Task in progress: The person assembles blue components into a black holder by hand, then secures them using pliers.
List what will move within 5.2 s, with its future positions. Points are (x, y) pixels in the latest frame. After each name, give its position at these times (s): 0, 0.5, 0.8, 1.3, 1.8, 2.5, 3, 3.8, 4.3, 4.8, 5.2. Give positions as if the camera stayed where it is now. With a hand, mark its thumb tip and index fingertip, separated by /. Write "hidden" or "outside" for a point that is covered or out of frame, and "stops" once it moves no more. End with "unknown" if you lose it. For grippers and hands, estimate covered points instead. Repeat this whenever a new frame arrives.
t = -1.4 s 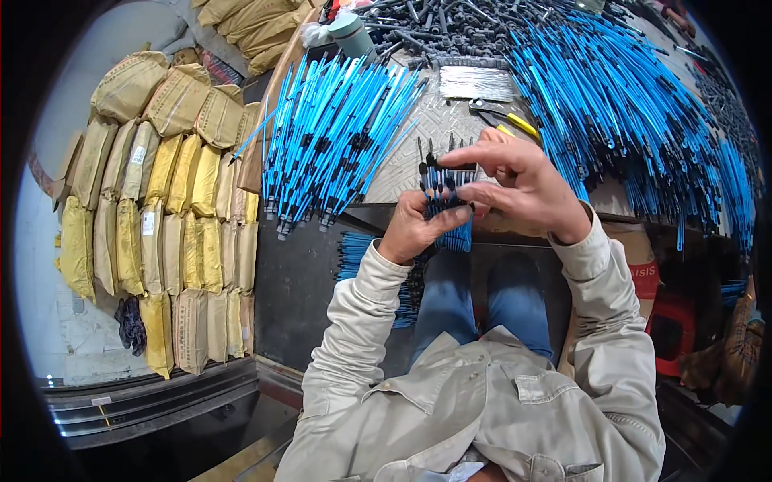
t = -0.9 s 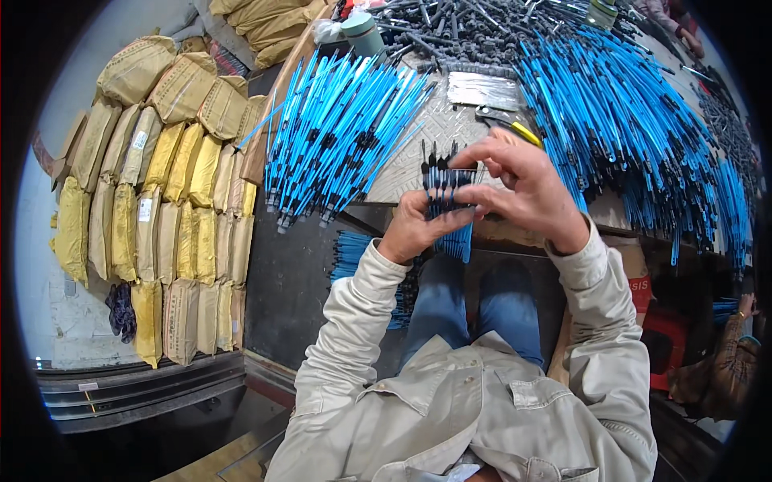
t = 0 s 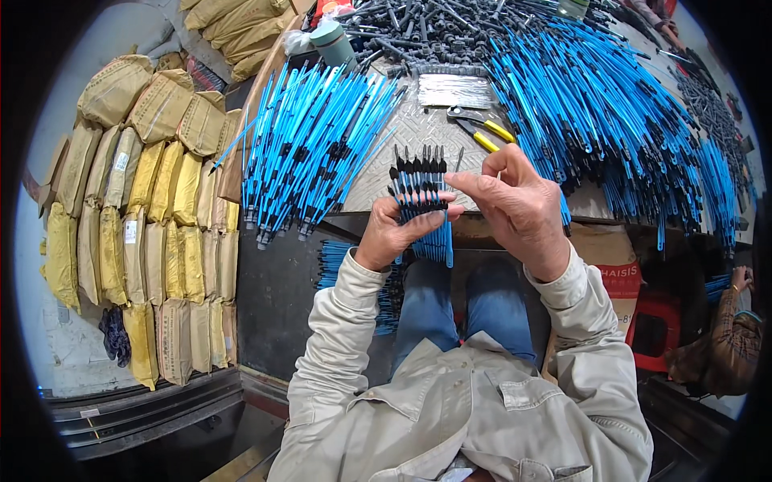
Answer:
thin metal wire: hidden hidden hidden (430, 190) (424, 190) (420, 194) (418, 195) (407, 200) (411, 191) hidden hidden
left hand: (442, 218)/(451, 198) (441, 215)/(453, 196) (440, 212)/(452, 196) (436, 212)/(448, 202) (414, 207)/(444, 205) (416, 204)/(444, 203) (435, 228)/(450, 203) (441, 229)/(450, 210) (456, 227)/(461, 209) (449, 214)/(455, 202) (444, 213)/(449, 205)
right hand: (480, 193)/(456, 176) (462, 195)/(452, 177) (467, 195)/(453, 178) (455, 196)/(448, 181) (452, 199)/(451, 184) (453, 202)/(447, 187) (454, 200)/(452, 188) (443, 168)/(436, 153) (461, 86)/(463, 85) (460, 72)/(460, 71) (470, 158)/(456, 148)

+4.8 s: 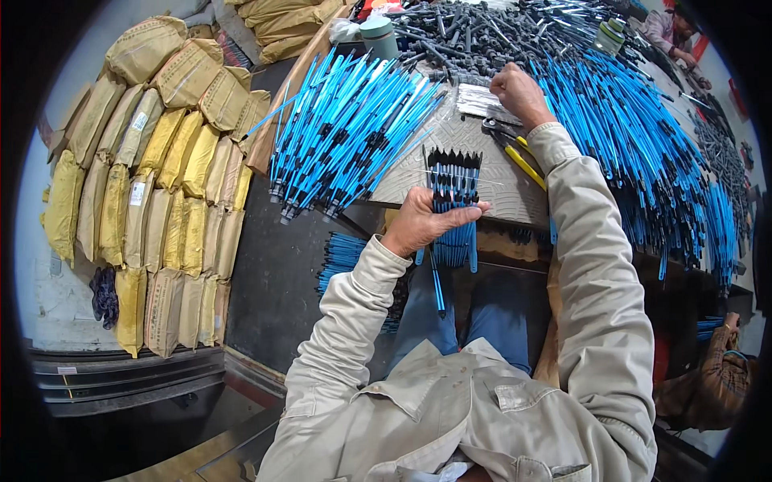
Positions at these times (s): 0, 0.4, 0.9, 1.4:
right hand: (493, 87)/(493, 86) (502, 167)/(491, 156) (503, 166)/(488, 152) (495, 167)/(493, 158)

